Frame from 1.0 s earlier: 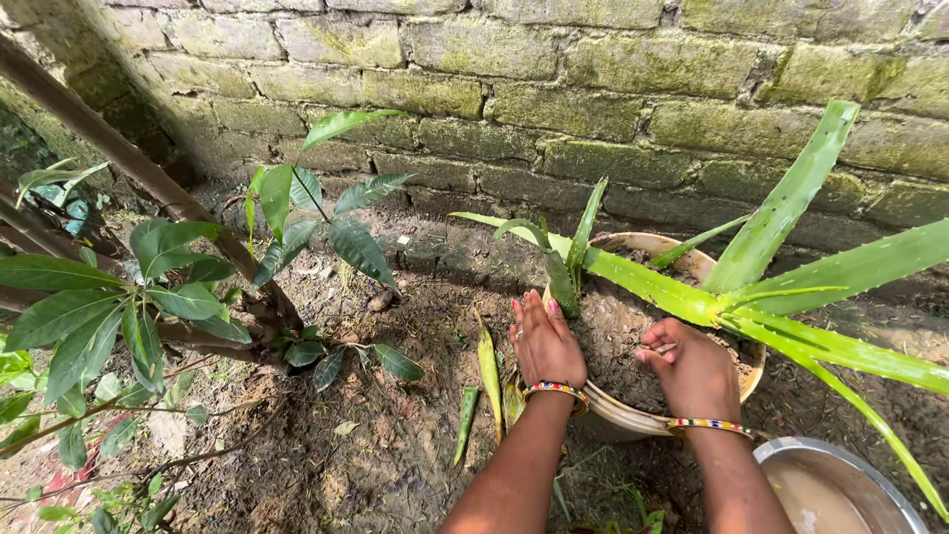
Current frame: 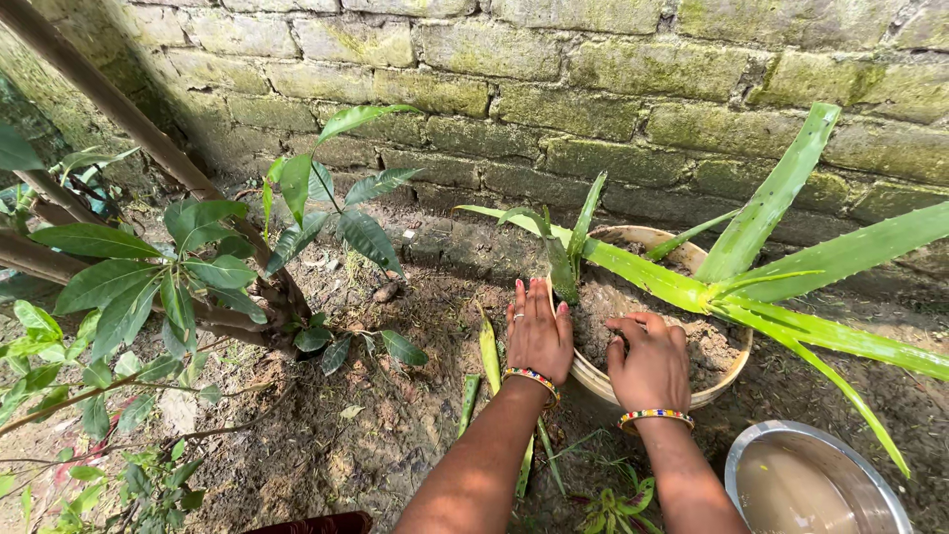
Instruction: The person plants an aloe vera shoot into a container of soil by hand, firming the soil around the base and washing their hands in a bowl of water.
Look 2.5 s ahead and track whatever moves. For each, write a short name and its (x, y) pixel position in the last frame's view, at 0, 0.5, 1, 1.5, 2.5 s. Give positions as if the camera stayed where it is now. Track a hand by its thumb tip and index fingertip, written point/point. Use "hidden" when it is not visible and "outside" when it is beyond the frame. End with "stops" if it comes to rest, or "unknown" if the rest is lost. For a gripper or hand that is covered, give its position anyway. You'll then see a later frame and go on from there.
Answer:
right hand: (617, 344)/(611, 325) (633, 346)/(617, 327) (619, 372)/(581, 351) (619, 373)/(581, 355) (594, 348)/(579, 335)

